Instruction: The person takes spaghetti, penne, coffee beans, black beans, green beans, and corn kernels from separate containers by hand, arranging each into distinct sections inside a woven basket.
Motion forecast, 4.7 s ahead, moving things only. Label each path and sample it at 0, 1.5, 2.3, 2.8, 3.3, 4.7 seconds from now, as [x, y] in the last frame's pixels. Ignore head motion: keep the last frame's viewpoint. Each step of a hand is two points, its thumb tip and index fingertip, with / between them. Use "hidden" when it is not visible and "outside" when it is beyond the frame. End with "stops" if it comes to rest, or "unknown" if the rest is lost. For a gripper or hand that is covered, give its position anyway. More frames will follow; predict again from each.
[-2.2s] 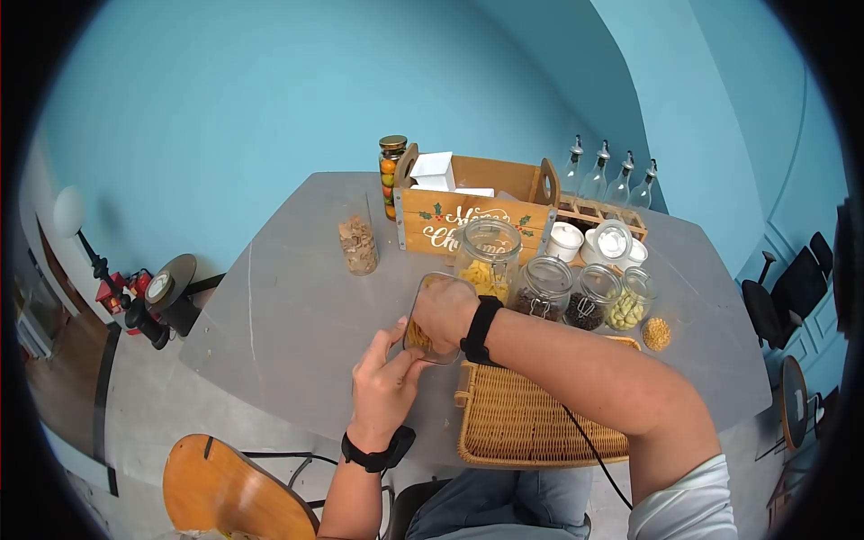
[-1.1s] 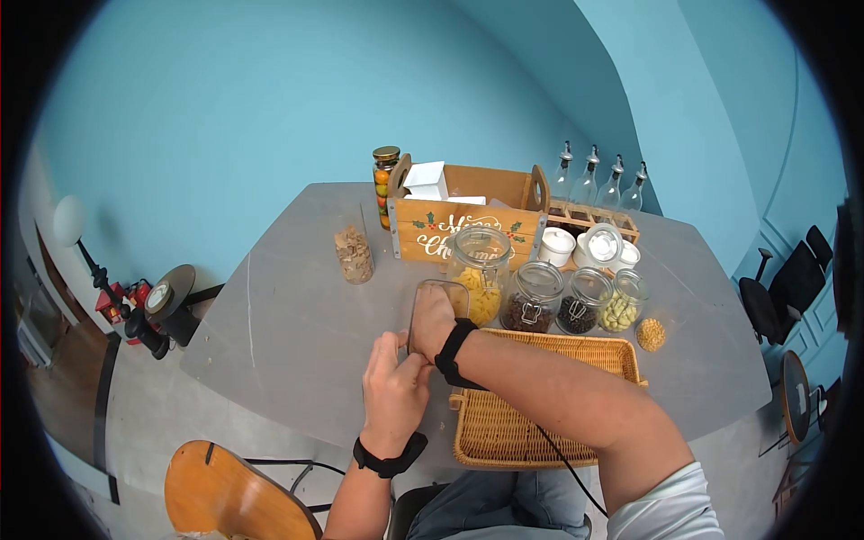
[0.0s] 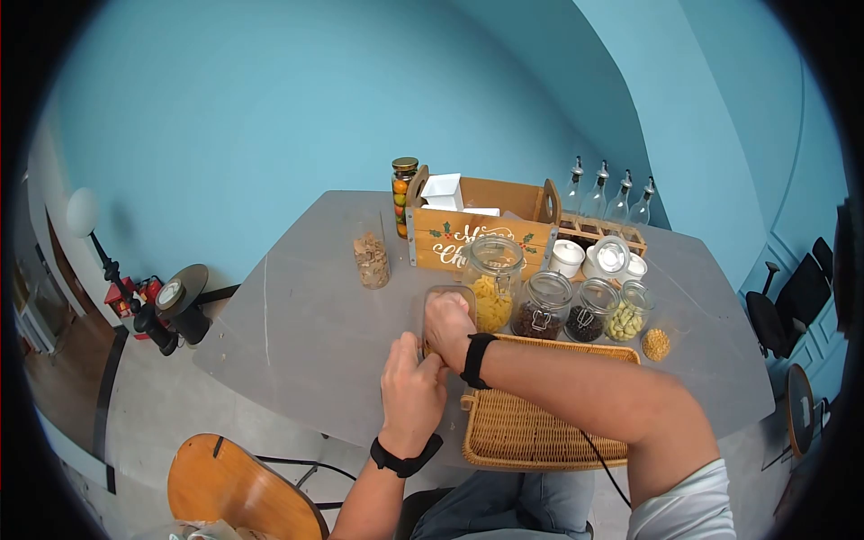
tall clear spaghetti container: [443, 321] [421, 295] [412, 273] stops
bunch of spaghetti: hidden [511, 287] [561, 405] [538, 431] [533, 436] [524, 446]
left hand: [439, 370]/[436, 362] [417, 294]/[405, 284] [550, 419]/[572, 373] [507, 439]/[505, 431] [514, 443]/[524, 426] [473, 298]/[475, 282]
right hand: [448, 332]/[455, 326] [528, 297]/[533, 297] [573, 413]/[567, 410] [554, 437]/[543, 421] [552, 446]/[539, 424] [480, 292]/[480, 282]

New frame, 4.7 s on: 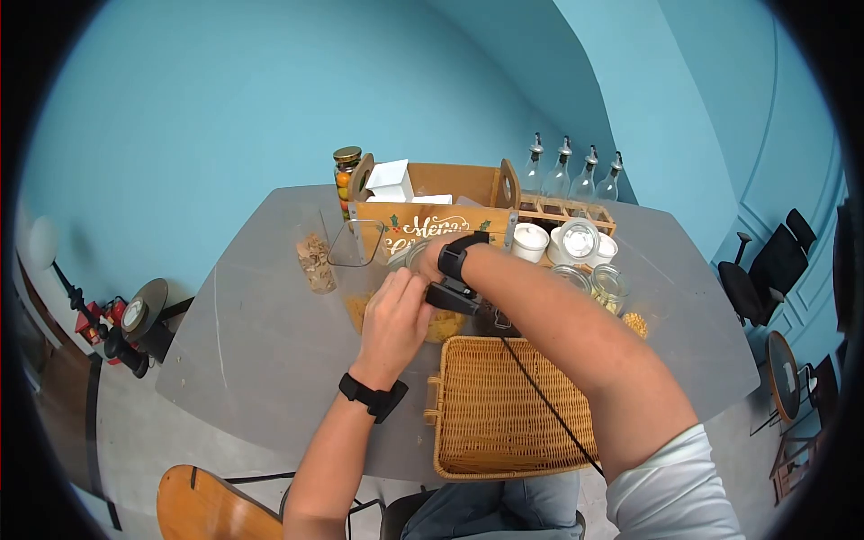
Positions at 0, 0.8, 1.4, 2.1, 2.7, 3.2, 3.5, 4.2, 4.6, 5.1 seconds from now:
handful of penne: hidden hidden hidden [453, 231] [479, 373] [485, 381] [481, 381] [503, 375] [520, 370] [520, 370]
left hand: [423, 305]/[423, 288] [430, 291]/[422, 282] [436, 290]/[421, 281] [436, 286]/[422, 276] [427, 302]/[429, 273] [452, 426]/[466, 375] [450, 417]/[454, 371] [504, 312]/[503, 293] [497, 313]/[500, 299] [504, 313]/[501, 301]
right hand: [436, 289]/[435, 278] [422, 283]/[431, 277] [419, 280]/[435, 278] [435, 244]/[442, 250] [459, 370]/[454, 358] [481, 402]/[477, 374] [478, 389]/[474, 372] [497, 290]/[496, 288] [494, 307]/[496, 303] [503, 308]/[501, 302]

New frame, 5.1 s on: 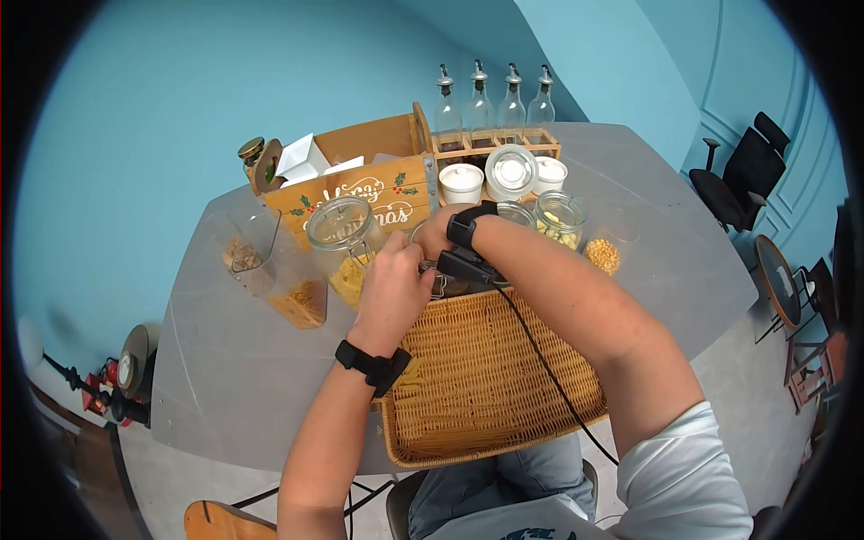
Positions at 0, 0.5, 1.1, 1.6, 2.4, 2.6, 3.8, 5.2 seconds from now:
left hand: [429, 275]/[421, 263] [433, 271]/[421, 263] [432, 382]/[435, 351] [429, 394]/[432, 361] [458, 399]/[450, 348] [468, 383]/[451, 337] [460, 394]/[443, 351] [445, 397]/[433, 352]
right hand: [435, 267]/[436, 260] [423, 253]/[425, 250] [448, 345]/[453, 338] [466, 359]/[460, 331] [490, 344]/[498, 320] [487, 348]/[487, 323] [471, 355]/[461, 330] [472, 330]/[465, 314]

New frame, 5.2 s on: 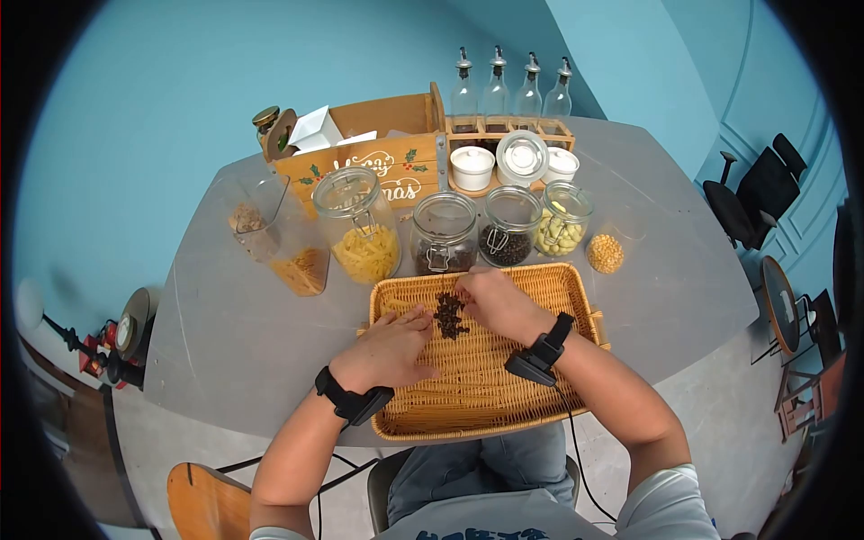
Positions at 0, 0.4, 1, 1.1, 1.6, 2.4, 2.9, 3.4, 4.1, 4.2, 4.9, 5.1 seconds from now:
left hand: [435, 375]/[427, 329] [435, 377]/[427, 328] [434, 381]/[428, 327] [434, 380]/[428, 326] [436, 381]/[428, 330] [495, 236]/[492, 225] [495, 237]/[496, 216] [495, 232]/[486, 221] [491, 233]/[485, 225] [483, 226]/[482, 219] [488, 371]/[474, 316] [491, 372]/[474, 316]
right hand: [469, 310]/[463, 293] [472, 319]/[465, 301] [457, 328]/[457, 308] [460, 321]/[457, 303] [472, 335]/[470, 321] [516, 223]/[508, 214] [501, 242]/[499, 235] [495, 223]/[500, 223] [515, 200]/[523, 198] [514, 224]/[525, 228] [491, 315]/[491, 305] [493, 313]/[492, 302]

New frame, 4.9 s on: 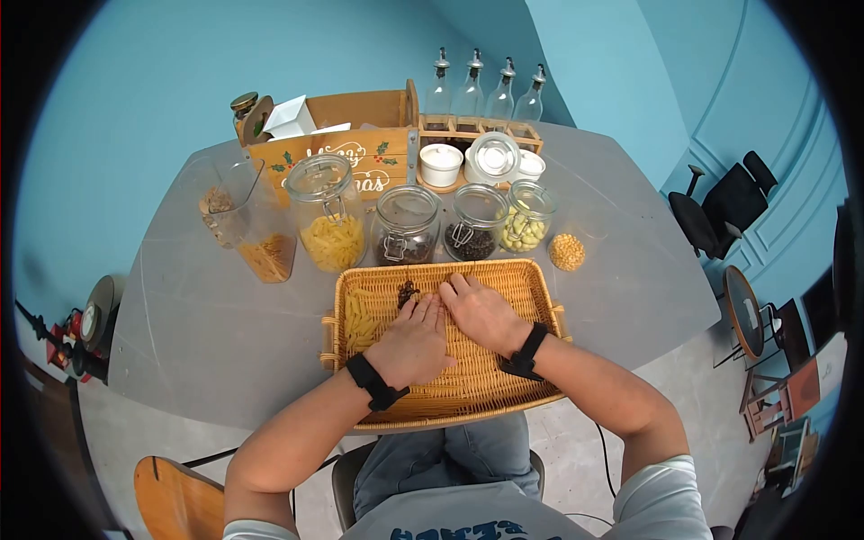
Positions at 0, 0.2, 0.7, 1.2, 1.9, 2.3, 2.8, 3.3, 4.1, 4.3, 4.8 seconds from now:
handful of black beans: hidden hidden [464, 303] [463, 302] [467, 305] [470, 305] [483, 306] stops
handful of pale green beans: hidden hidden hidden hidden hidden hidden hidden hidden [517, 198] [518, 196] [518, 292]
left hand: [451, 360]/[438, 306] [454, 361]/[438, 306] [455, 362]/[441, 308] [450, 365]/[441, 305] [456, 372]/[444, 307] [460, 372]/[446, 308] [497, 322]/[487, 260] [519, 246]/[520, 208] [510, 264]/[519, 205] stops
right hand: [454, 305]/[454, 295] [456, 304]/[455, 293] [486, 307]/[476, 276] [479, 305]/[476, 284] [496, 319]/[497, 310] [489, 302]/[490, 293] [542, 197]/[540, 187] [515, 229]/[517, 222] [519, 207]/[520, 200] [522, 202]/[521, 192] [520, 303]/[518, 293]

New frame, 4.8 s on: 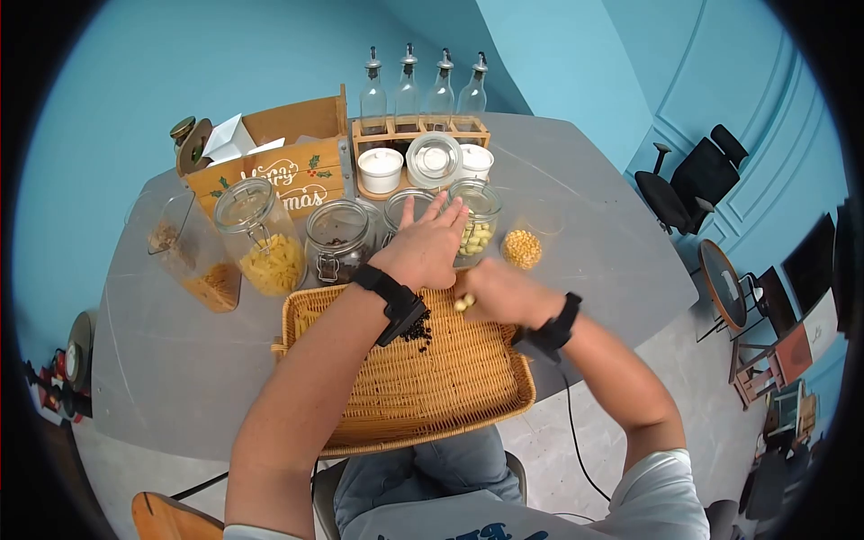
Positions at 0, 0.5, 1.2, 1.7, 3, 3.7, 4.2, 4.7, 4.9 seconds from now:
handful of pale green beans: [464, 302] [468, 308] [474, 304] [474, 304] [470, 330] [486, 317] [502, 325] stops
left hand: [448, 273]/[459, 207] [443, 278]/[459, 208] [437, 281]/[461, 208] [439, 284]/[458, 209] [461, 345]/[476, 320] [480, 359]/[483, 304] [507, 309]/[525, 259] [517, 269]/[528, 231] [517, 274]/[529, 232]
right hand: [467, 314]/[464, 304] [478, 303]/[471, 296] [484, 201]/[475, 187] [465, 211]/[466, 205] [498, 327]/[497, 326] [502, 343]/[510, 338] [552, 217]/[552, 209] [527, 236]/[531, 241] [525, 237]/[527, 244]

